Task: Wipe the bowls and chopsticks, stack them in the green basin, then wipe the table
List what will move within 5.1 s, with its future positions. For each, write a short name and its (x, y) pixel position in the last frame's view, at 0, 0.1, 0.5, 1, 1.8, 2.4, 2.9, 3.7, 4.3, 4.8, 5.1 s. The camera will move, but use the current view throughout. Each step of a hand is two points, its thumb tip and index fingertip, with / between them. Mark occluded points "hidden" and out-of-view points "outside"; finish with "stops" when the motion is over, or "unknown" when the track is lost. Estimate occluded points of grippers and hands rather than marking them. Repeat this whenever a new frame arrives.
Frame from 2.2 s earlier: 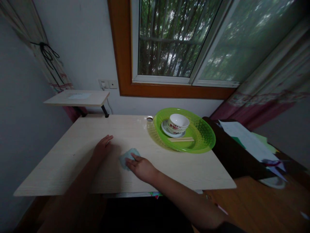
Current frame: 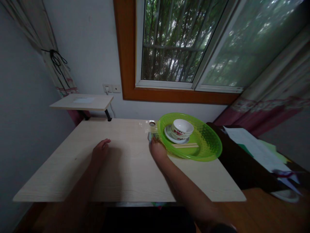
small light blue cloth: (152, 137) (151, 144) (135, 156) (137, 136) (144, 154) (142, 149) (141, 148) (130, 151) (129, 151) (132, 152) (132, 144)
left hand: (107, 144)/(110, 141) (107, 144)/(110, 141) (108, 145)/(111, 141) (108, 145)/(110, 141) (112, 145)/(115, 142) (135, 149)/(133, 145) (136, 156)/(135, 149) (124, 146)/(123, 144) (124, 151)/(124, 145) (128, 146)/(128, 145) (128, 137)/(127, 136)
right hand: (151, 146)/(150, 142) (153, 154)/(151, 147) (138, 165)/(135, 159) (138, 142)/(136, 139) (151, 151)/(144, 149) (148, 146)/(144, 146) unknown

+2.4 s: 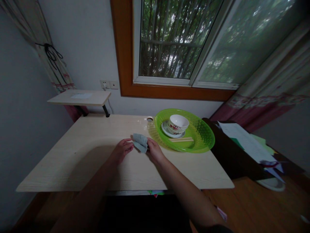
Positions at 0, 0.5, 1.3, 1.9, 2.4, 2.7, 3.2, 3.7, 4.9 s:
small light blue cloth: (140, 143) (139, 142) (128, 145) (127, 146) (130, 147) (130, 139) (134, 143) (131, 129) (135, 141)
left hand: (133, 143)/(131, 140) (134, 150)/(133, 143) (122, 141)/(121, 139) (122, 145)/(122, 140) (126, 141)/(126, 140) (126, 132)/(125, 131) (129, 137)/(128, 133) (126, 129)/(127, 126) (130, 139)/(129, 135)

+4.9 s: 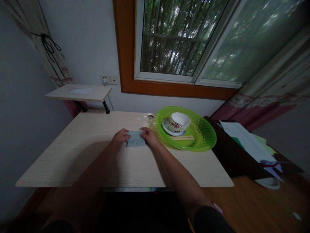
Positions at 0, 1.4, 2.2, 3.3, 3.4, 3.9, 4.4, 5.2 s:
small light blue cloth: (136, 138) (134, 137) (143, 145) (183, 142) (178, 137) (159, 115) stops
left hand: (131, 136)/(129, 132) (130, 148)/(131, 142) (141, 139)/(138, 141) (135, 138)/(135, 140) stops
right hand: (141, 135)/(140, 130) (140, 144)/(139, 141) (149, 140)/(150, 141) (182, 132)/(184, 134) (180, 128)/(181, 129) (161, 113)/(163, 113) (162, 119)/(166, 115) (152, 121)/(155, 118)

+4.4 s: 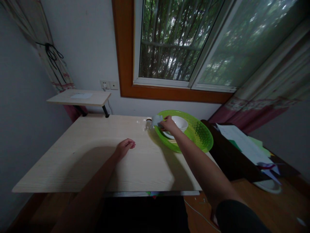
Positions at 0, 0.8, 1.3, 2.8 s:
left hand: (134, 142)/(134, 144) (135, 143)/(134, 144) (135, 143)/(134, 142) (137, 159)/(139, 144)
right hand: (160, 123)/(164, 118) (150, 124)/(153, 122) (150, 130)/(148, 123) (141, 160)/(140, 144)

